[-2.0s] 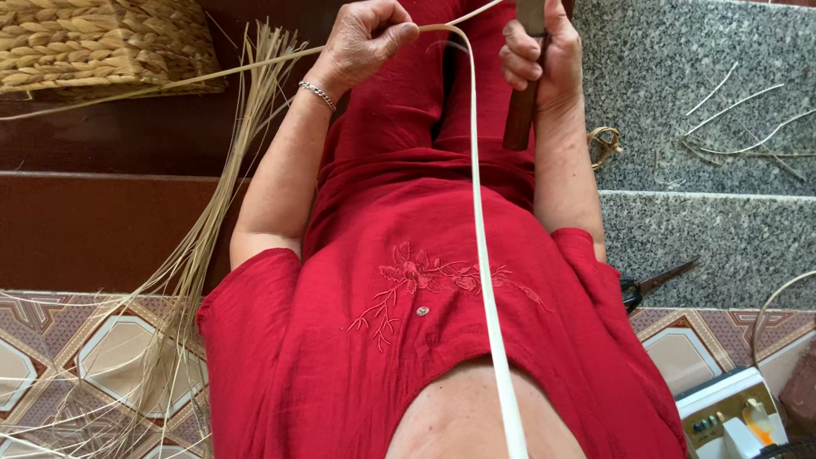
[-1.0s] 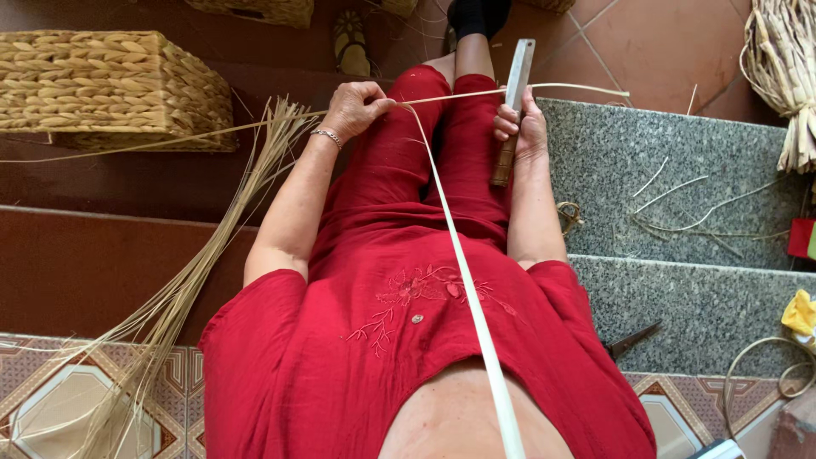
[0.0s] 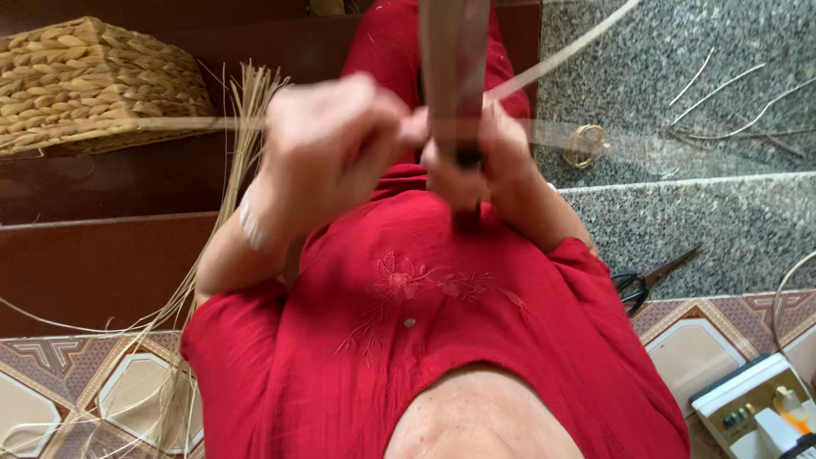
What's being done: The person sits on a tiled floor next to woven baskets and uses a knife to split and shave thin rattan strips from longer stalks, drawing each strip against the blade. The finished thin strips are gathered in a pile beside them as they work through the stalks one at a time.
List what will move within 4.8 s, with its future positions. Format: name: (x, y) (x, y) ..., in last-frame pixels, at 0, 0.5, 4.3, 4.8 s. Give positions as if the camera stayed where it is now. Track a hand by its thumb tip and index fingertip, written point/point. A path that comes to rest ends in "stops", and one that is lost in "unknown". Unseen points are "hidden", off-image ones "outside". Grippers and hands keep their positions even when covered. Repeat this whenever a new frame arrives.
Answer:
knife with wooden handle: (456, 121) (357, 392) (467, 40) (456, 49)
long thin rattan strip: (414, 125) (310, 383) (253, 55) (322, 33)
left hand: (404, 136)/(384, 137) (276, 358)/(265, 330) unknown
right hand: (493, 118)/(424, 147) (416, 359)/(346, 366) outside/(456, 14) unknown

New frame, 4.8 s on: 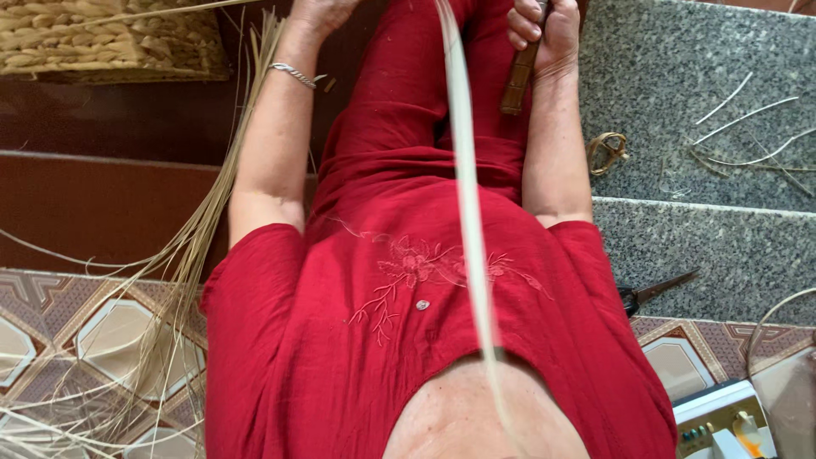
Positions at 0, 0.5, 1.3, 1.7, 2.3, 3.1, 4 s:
knife with wooden handle: (510, 42) (497, 52) (377, 363) (359, 354) (484, 229) (588, 75) (439, 74)
long thin rattan strip: (374, 0) outside (342, 307) (313, 300) (300, 157) (327, 69) (398, 37)
pale split rattan strip: hidden hidden (479, 411) (438, 402) (441, 336) (474, 257) (460, 243)

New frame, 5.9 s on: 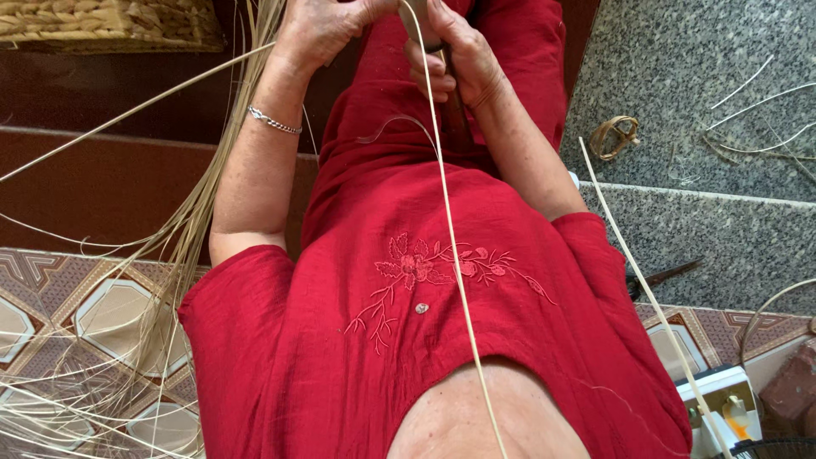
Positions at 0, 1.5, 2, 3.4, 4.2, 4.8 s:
knife with wooden handle: (431, 45) outside (443, 12) outside (455, 4) (463, 47)
long thin rattan strip: (268, 47) outside outside outside outside outside
pale split rattan strip: (453, 242) (461, 220) (471, 211) (480, 200) hidden hidden
left hand: outside/(377, 1) outside outside outside outside outside/(393, 1)
right hand: outside/(416, 29) outside/(441, 10) outside outside outside/(469, 29) outside/(441, 6)

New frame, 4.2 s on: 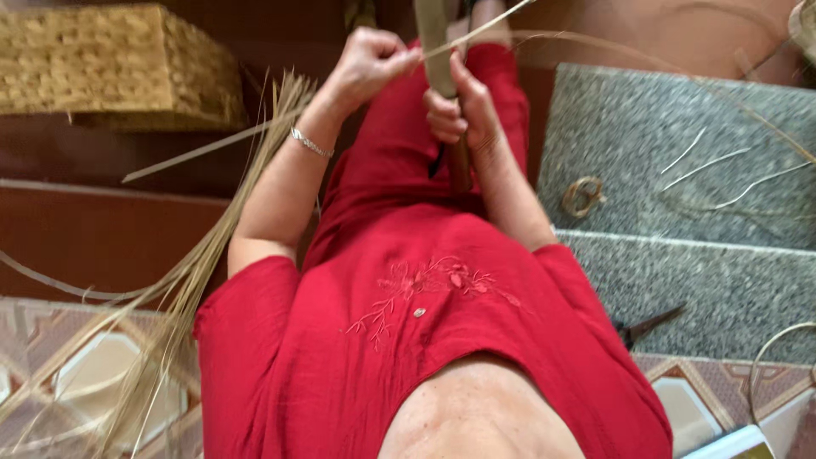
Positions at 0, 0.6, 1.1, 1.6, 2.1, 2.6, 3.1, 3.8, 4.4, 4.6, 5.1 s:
knife with wooden handle: (442, 89) (449, 119) (438, 129) (430, 128) (438, 128) (430, 134) (431, 132) (421, 138) stops
long thin rattan strip: (425, 55) (413, 80) (413, 88) (410, 92) (395, 97) (401, 101) (397, 102) (399, 106) (390, 111) stops
left hand: (431, 48)/(417, 64) (405, 80)/(397, 87) (407, 88)/(397, 97) (405, 91)/(391, 102) (388, 98)/(374, 107) (395, 100)/(381, 111) (388, 104)/(383, 111) (392, 104)/(376, 119) (385, 108)/(382, 113) (388, 109)/(376, 116) (387, 112)/(373, 124)
right hand: (461, 46)/(454, 106) (469, 80)/(432, 91) (457, 90)/(416, 93) (450, 93)/(422, 113) (460, 85)/(401, 97) (446, 96)/(406, 108) (448, 97)/(410, 104) (438, 100)/(403, 111) (435, 104)/(392, 104) (435, 103)/(398, 113) (433, 104)/(400, 115)

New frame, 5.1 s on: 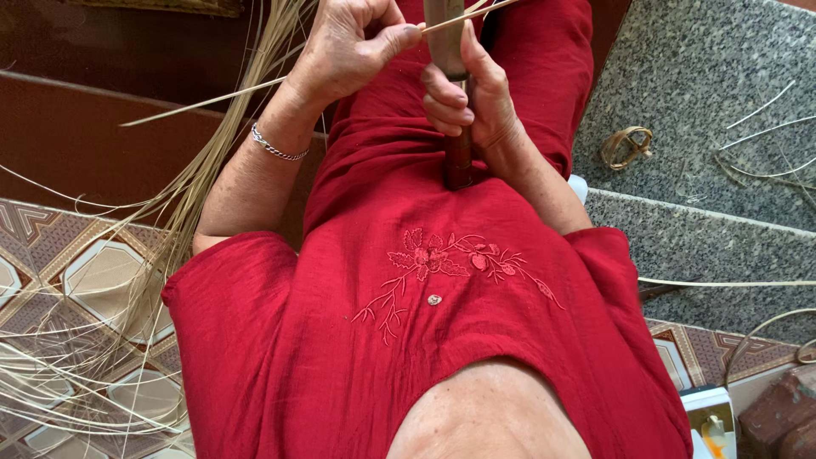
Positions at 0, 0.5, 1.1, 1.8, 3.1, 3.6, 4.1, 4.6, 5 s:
knife with wooden handle: (453, 77) (418, 88) (333, 298) (512, 80) (504, 6) (416, 23) outside outside outside
long thin rattan strip: (426, 29) (399, 98) (301, 240) (328, 81) (280, 7) outside outside outside outside
pale split rattan strip: hidden hidden (414, 371) (451, 255) (411, 228) (437, 233) (445, 221) (438, 215) (431, 200)
left hand: (417, 29)/(397, 44) (390, 95)/(365, 94) (281, 236)/(275, 206) (318, 77)/(290, 80) (263, 2)/(268, 1) outside/(350, 7) outside outside outside
right hand: (479, 23)/(433, 37) (457, 115)/(428, 109) (400, 303)/(353, 252) (558, 16)/(472, 34) outside outside/(391, 5) outside outside outside

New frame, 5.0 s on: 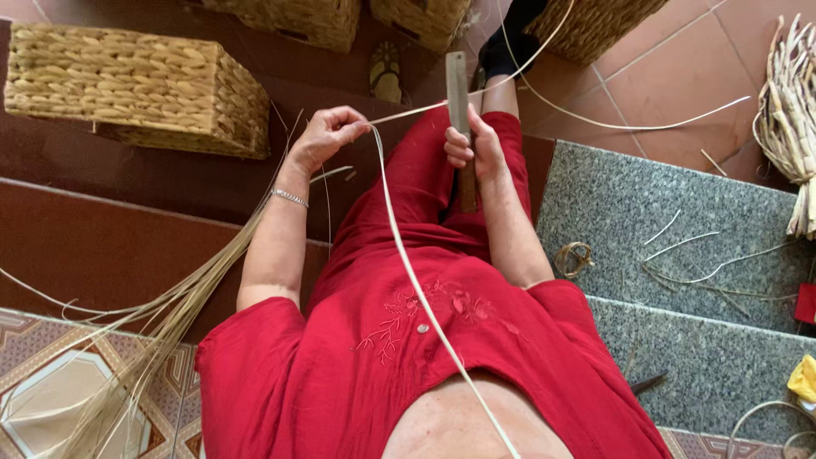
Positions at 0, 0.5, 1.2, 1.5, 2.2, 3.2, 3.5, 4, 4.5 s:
knife with wooden handle: (460, 130) (421, 152) (422, 146) (421, 148) (433, 135) (395, 210) (403, 193) (416, 198) (569, 279)
long thin rattan strip: (408, 113) (430, 100) (438, 101) (441, 101) (433, 101) (146, 170) (63, 210) hidden hidden
pale split rattan strip: (414, 283) (414, 287) (407, 287) (409, 291) (411, 283) (340, 342) (404, 280) (394, 115) (478, 188)
left hand: (372, 123)/(375, 124) (390, 129)/(387, 128) (389, 138)/(390, 136) (384, 142)/(382, 134) (365, 113)/(365, 120) (141, 192)/(140, 189) (14, 282)/outside (355, 122)/(369, 102) (477, 182)/(475, 178)
right hand: (470, 88)/(455, 120) (422, 134)/(399, 130) (423, 120)/(392, 120) (420, 116)/(389, 118) (431, 97)/(405, 98) (399, 209)/(385, 189) (406, 190)/(389, 182) (425, 199)/(409, 191) (585, 256)/(574, 261)

